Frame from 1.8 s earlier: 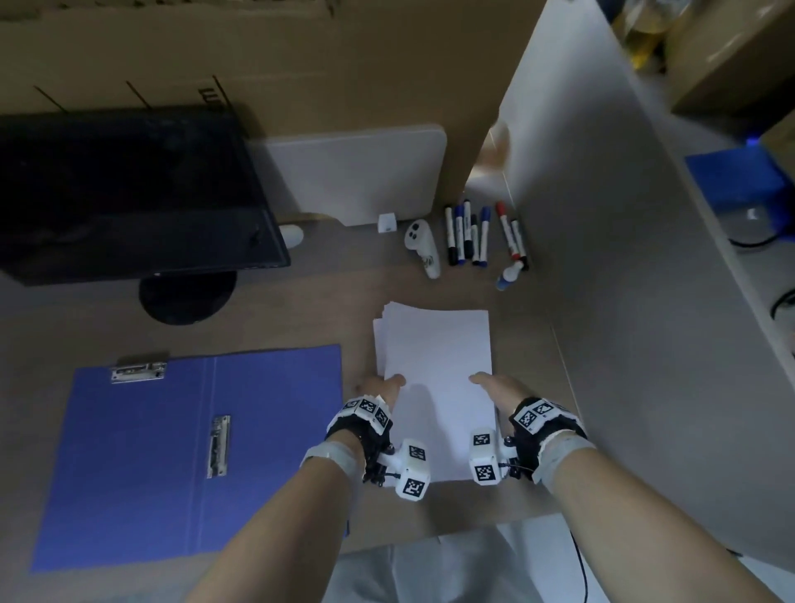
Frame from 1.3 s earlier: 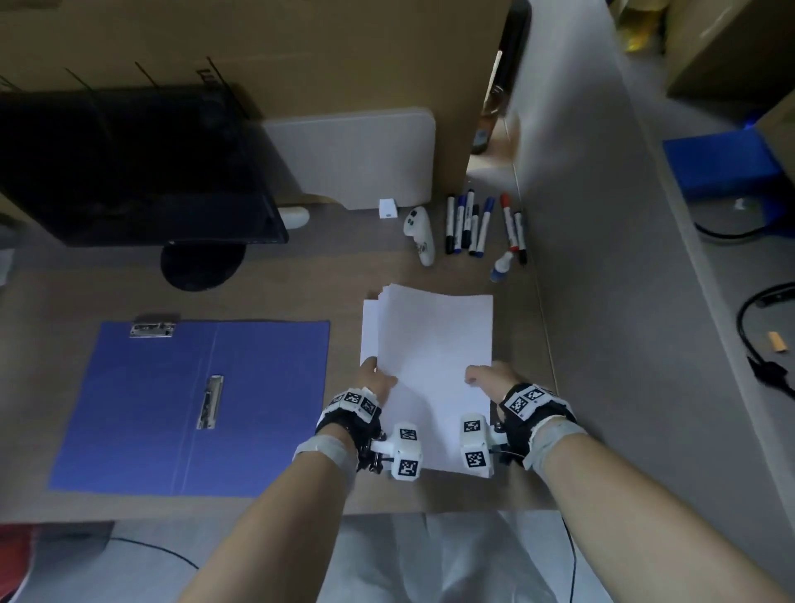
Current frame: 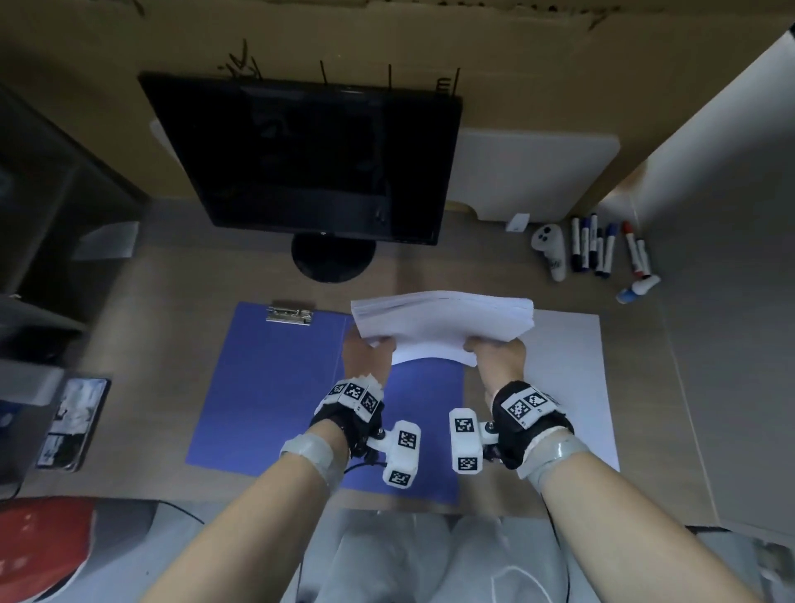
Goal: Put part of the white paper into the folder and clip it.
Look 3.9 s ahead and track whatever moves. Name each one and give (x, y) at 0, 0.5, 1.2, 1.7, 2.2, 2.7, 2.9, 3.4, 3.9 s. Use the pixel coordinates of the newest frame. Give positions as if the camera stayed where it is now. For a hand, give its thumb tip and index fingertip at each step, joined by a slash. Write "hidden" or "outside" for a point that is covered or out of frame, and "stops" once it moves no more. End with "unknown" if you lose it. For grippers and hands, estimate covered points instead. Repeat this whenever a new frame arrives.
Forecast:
stack of white paper: (441, 323) (429, 352) (431, 391) (411, 390) (410, 391) (412, 391) (413, 394) (414, 393) (412, 411)
left hand: (392, 345)/(386, 334) (395, 346)/(369, 341) (340, 404)/(339, 409) (344, 413)/(337, 418) (348, 418)/(332, 418) (352, 399)/(337, 403) (348, 358)/(348, 395) (348, 365)/(359, 358) (361, 417)/(352, 428)
right hand: (468, 349)/(473, 339) (441, 363)/(460, 366) (455, 400)/(474, 407) (435, 406)/(447, 414) (435, 408)/(442, 417) (433, 408)/(450, 413) (434, 410)/(452, 417) (432, 410)/(447, 420) (421, 424)/(454, 441)

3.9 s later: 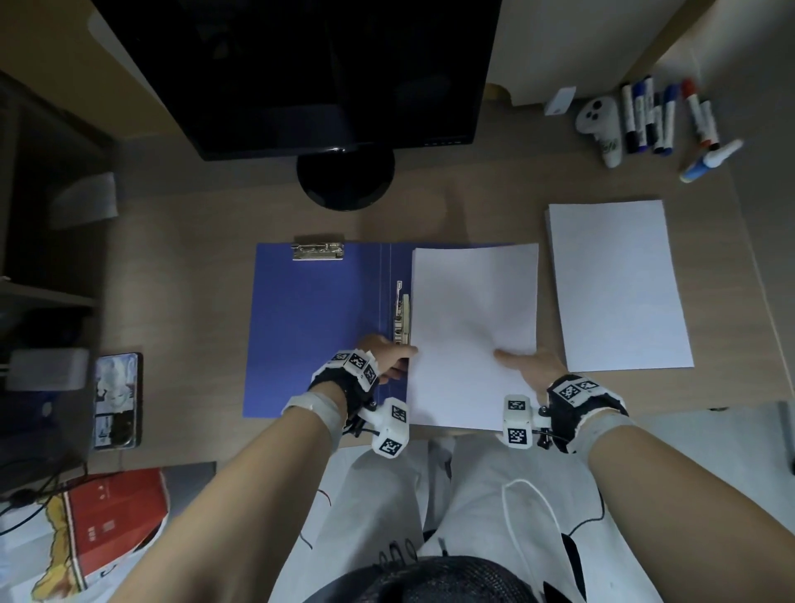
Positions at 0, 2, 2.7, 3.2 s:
stack of white paper: (472, 336) (471, 333) (457, 327) (459, 328)
left hand: (420, 349)/(411, 362) (419, 350)/(416, 366) (403, 355)/(390, 369) (395, 357)/(399, 360)
right hand: (485, 348)/(515, 359) (494, 330)/(514, 342) (487, 308)/(510, 320) (494, 322)/(518, 311)

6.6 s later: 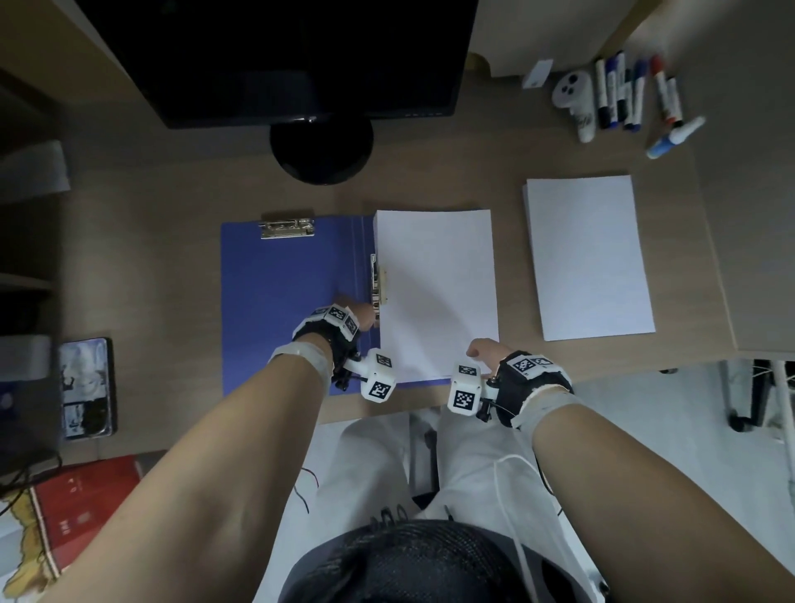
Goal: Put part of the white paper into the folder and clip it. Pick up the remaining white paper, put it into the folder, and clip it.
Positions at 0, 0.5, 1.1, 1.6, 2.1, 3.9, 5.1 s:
left hand: (370, 317)/(355, 313) (354, 299)/(353, 291) (365, 293)/(363, 263) (375, 307)/(357, 298) (334, 329)/(325, 310) (560, 259)/(547, 262) (572, 262)/(537, 269)

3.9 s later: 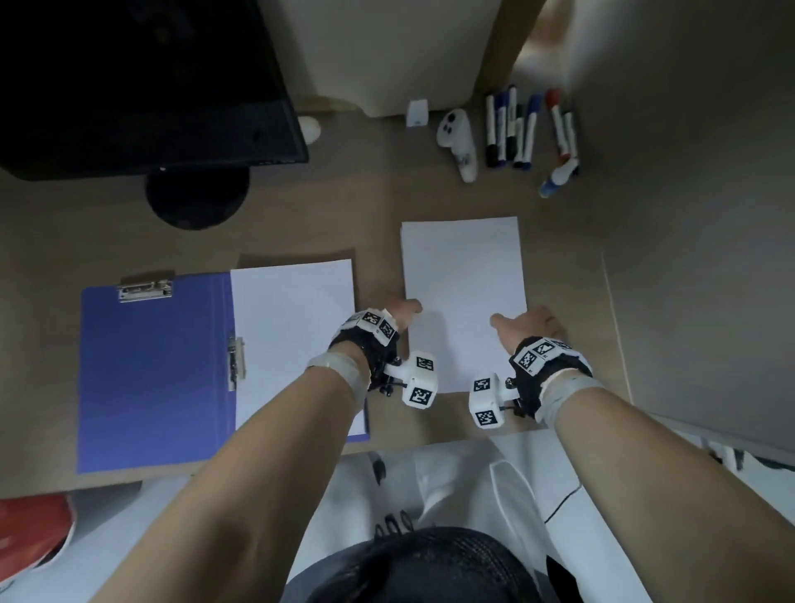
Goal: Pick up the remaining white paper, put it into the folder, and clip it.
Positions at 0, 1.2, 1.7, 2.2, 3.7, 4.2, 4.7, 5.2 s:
stack of white paper: (465, 305) (478, 299) (377, 222) (278, 264) (153, 397) (138, 393) (142, 391) (145, 390)
left hand: (423, 309)/(413, 311) (444, 310)/(418, 314) (344, 277)/(329, 265) (230, 296)/(221, 286) (100, 403)/(98, 408) (85, 375)/(94, 388) (94, 379)/(109, 385) (94, 384)/(107, 382)
right hand: (499, 324)/(541, 319) (504, 316)/(522, 335) (430, 276)/(442, 261) (315, 287)/(312, 277) (166, 359)/(199, 361) (98, 332)/(114, 286) (97, 329)/(117, 287) (104, 338)/(119, 288)

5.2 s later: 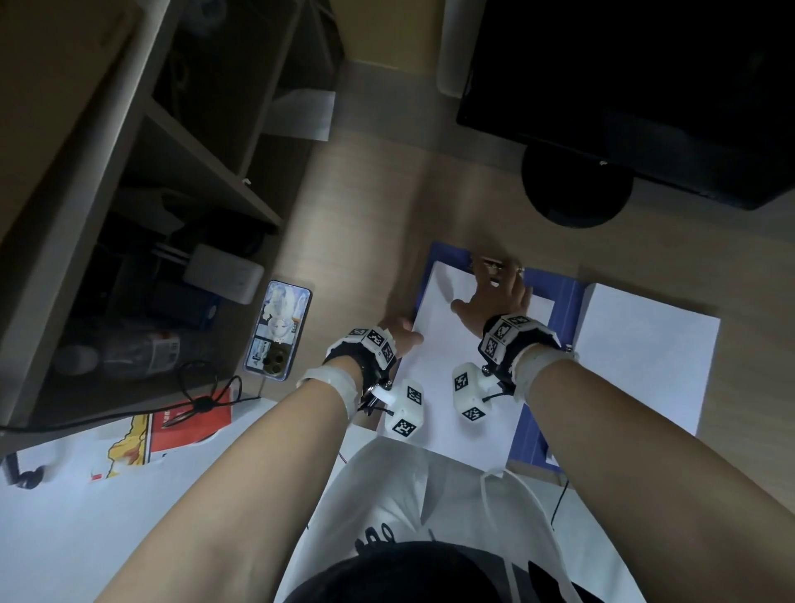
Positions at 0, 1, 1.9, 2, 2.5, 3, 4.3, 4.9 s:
stack of white paper: (466, 364) (459, 365) (467, 366) (467, 364) (464, 361) (476, 358) (483, 350) (481, 346)
left hand: (424, 339)/(413, 336) (415, 335)/(412, 345) (432, 324)/(420, 328) (428, 323)/(424, 332) (426, 320)/(407, 316) (436, 315)/(425, 315) (457, 313)/(438, 284) (446, 287)/(434, 273)
right hand: (454, 301)/(480, 256) (511, 298)/(545, 270) (523, 323)/(566, 329) (525, 327)/(562, 335) (527, 341)/(532, 359) (536, 351)/(538, 356) (541, 328)/(543, 333) (542, 305)/(567, 297)

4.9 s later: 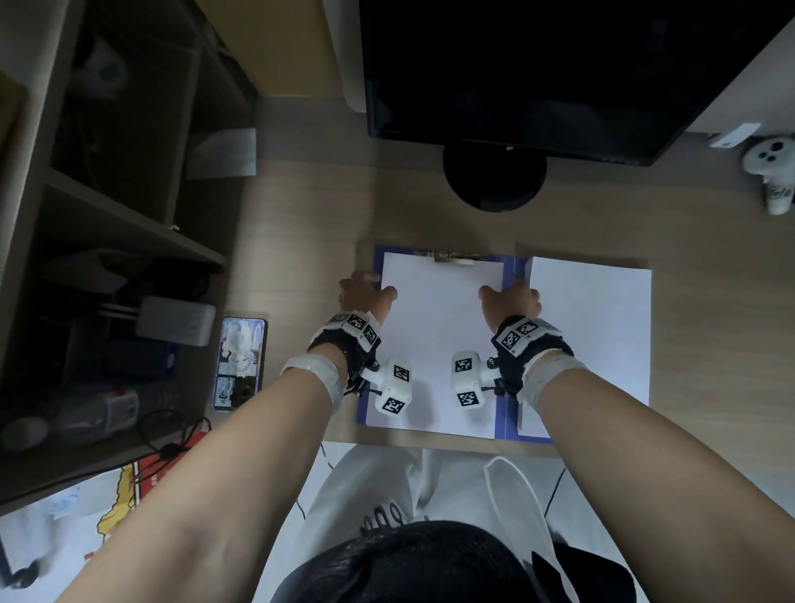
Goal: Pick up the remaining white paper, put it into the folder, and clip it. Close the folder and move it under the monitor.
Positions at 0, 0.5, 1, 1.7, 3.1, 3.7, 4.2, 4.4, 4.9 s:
blue folder with metal clips: (512, 347) (512, 347) (512, 347) (512, 347) (517, 354) (584, 367) (571, 354) (563, 352) (487, 345)
left hand: (393, 293)/(382, 281) (410, 314)/(413, 308) (408, 314)/(404, 282) (406, 312)/(403, 281) (403, 285)/(392, 306) (620, 291)/(604, 319) (560, 351)/(522, 353) (572, 367)/(548, 370) (462, 344)/(436, 356)
right hand: (487, 292)/(511, 280) (475, 276)/(482, 256) (450, 283)/(448, 238) (434, 287)/(424, 244) (436, 305)/(452, 288) (626, 308)/(604, 307) (645, 354)/(649, 353) (616, 363)/(620, 353) (551, 364)/(552, 368)

